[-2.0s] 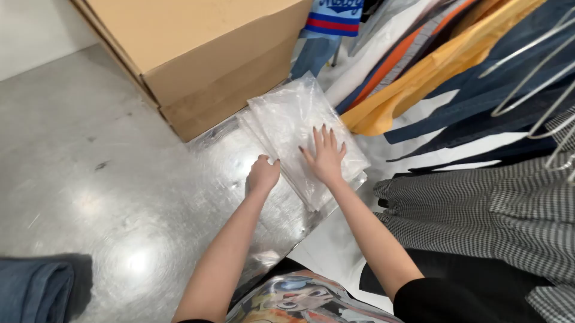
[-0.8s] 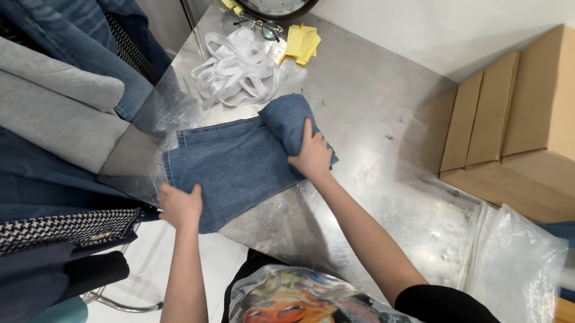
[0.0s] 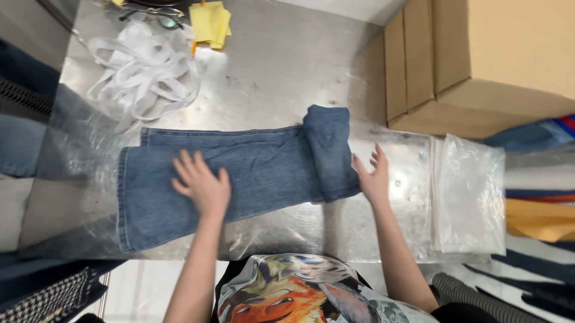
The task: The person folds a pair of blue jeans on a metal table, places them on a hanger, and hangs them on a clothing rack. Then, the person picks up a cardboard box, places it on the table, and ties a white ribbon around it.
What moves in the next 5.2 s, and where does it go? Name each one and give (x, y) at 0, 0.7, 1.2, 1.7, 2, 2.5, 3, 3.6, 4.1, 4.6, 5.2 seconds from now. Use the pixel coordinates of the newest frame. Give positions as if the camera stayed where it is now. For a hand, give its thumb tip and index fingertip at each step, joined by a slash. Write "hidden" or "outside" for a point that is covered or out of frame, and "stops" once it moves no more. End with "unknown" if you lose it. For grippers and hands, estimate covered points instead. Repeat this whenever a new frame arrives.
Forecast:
blue jeans: (252, 172) (271, 175) (300, 172) (309, 174) (308, 176) (344, 167) (353, 170) (356, 169) (356, 172) (358, 176) (358, 176)
left hand: (222, 172)/(198, 153) (262, 169)/(245, 147) (298, 162)/(282, 140) (294, 164)/(285, 142) (291, 163)/(281, 143) (340, 162)/(330, 139) (342, 160)/(334, 137) (344, 160)/(336, 138) (344, 163)/(335, 141) stops
right hand: (355, 157)/(378, 146) (360, 176)/(369, 150) (368, 171)/(403, 150) (410, 176)/(420, 161) (441, 179)/(467, 175) (422, 193)/(451, 165) (434, 187)/(479, 176) (472, 191)/(505, 188) (445, 187)/(463, 179) (447, 192)/(465, 183) (447, 193)/(464, 183)

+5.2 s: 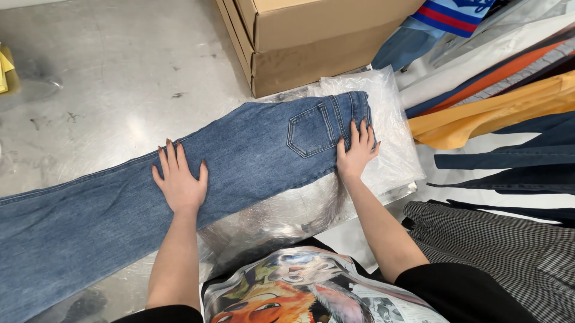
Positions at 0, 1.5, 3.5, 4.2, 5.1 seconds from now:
right hand: (341, 139)/(351, 122) (340, 138)/(351, 121) (340, 138)/(350, 121) (341, 138)/(351, 121) (349, 127)/(363, 125)

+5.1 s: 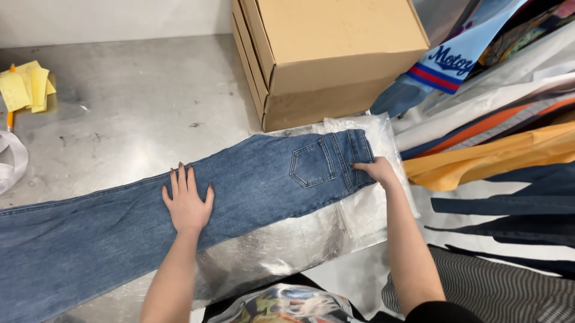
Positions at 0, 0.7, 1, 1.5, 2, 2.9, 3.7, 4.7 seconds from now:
blue jeans: (225, 193) (213, 205) (206, 213) (156, 267) outside outside outside outside
left hand: (210, 185)/(192, 167) (300, 202)/(285, 178) (282, 194)/(280, 191) (233, 254)/(235, 256) outside outside outside outside
right hand: (350, 166)/(363, 165) (302, 194)/(295, 183) (295, 228)/(294, 185) (324, 227)/(328, 223) outside outside outside outside

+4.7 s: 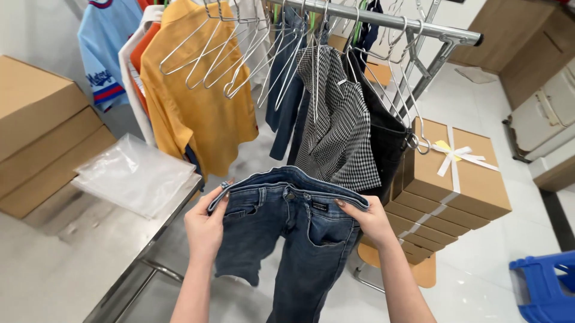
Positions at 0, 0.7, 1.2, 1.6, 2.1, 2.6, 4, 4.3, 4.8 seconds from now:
blue jeans: (292, 229) (249, 196) (228, 209) (237, 211) (243, 205) (232, 211) (252, 213) (252, 216) (249, 217)
silver wire hanger: (317, 72) (317, 72) (315, 69) (337, 110) (353, 182) (337, 183) (315, 174) (311, 167) (289, 134)
left hand: (231, 195)/(228, 183) (237, 174)/(237, 160) (222, 170)/(221, 157) (225, 167)/(225, 157) (233, 164)/(234, 152) (230, 169)/(232, 156) (244, 177)/(248, 170) (243, 175)/(240, 176) (232, 167)/(230, 172)
right hand: (338, 203)/(334, 198) (311, 87)/(329, 75) (321, 58)/(314, 64) (351, 111)/(342, 106) (385, 188)/(374, 183) (366, 187)/(355, 181) (328, 173)/(326, 174) (324, 161)/(323, 162) (248, 223)/(264, 175)

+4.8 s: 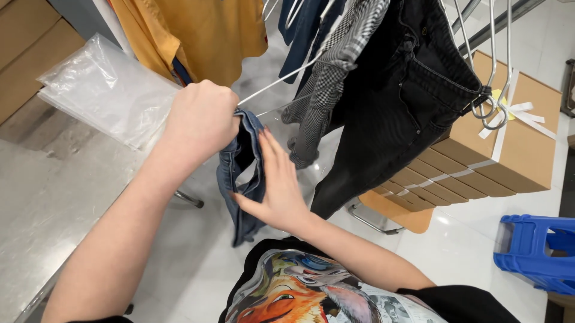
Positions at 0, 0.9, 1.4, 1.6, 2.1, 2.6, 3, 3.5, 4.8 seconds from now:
blue jeans: (241, 184) (183, 176) (156, 198) (156, 203) (190, 189) (217, 174) (219, 176) (229, 172) (217, 186)
silver wire hanger: (305, 72) (184, 80) (153, 99) (150, 101) (197, 136) (228, 142) (230, 148) (233, 140) (215, 150)
left hand: (222, 113)/(219, 121) (110, 174)/(94, 186) (80, 214)/(65, 227) (78, 219)/(68, 231) (113, 227)/(100, 244) (161, 218)/(146, 236) (164, 220)/(155, 236) (158, 212)/(156, 224) (147, 231)/(141, 253)
right hand: (238, 193)/(263, 133) (285, 174)/(296, 181) (269, 166)/(262, 160) (261, 165)/(251, 156) (269, 106)/(268, 87) (285, 73)/(286, 71) (270, 78)/(270, 79) (272, 89)/(271, 86) (288, 89)/(286, 91)

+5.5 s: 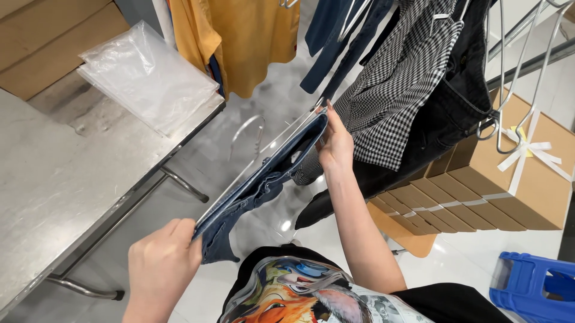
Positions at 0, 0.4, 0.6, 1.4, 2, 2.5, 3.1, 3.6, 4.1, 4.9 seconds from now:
blue jeans: (256, 190) (264, 188) (263, 187) (274, 184) (269, 183) (259, 182) (250, 199) (298, 178) (343, 157) (338, 91)
silver wire hanger: (259, 160) (271, 166) (278, 165) (287, 171) (272, 168) (257, 162) (286, 164) (340, 152) (408, 65) outside
left hand: (182, 231)/(178, 252) (190, 240)/(186, 254) (195, 241)/(194, 253) (226, 240)/(225, 248) (229, 226)/(210, 238) (203, 214)/(189, 231) (204, 169)/(208, 159) (268, 127)/(269, 116) (291, 144)/(286, 133) (272, 148)/(267, 145)
right hand: (327, 106)/(325, 105) (331, 97)/(328, 102) (332, 95)/(329, 100) (330, 102)/(329, 103) (323, 110)/(319, 109) (314, 116)/(314, 124) (301, 171)/(316, 183) (333, 155)/(345, 170) (402, 52)/(403, 51) outside

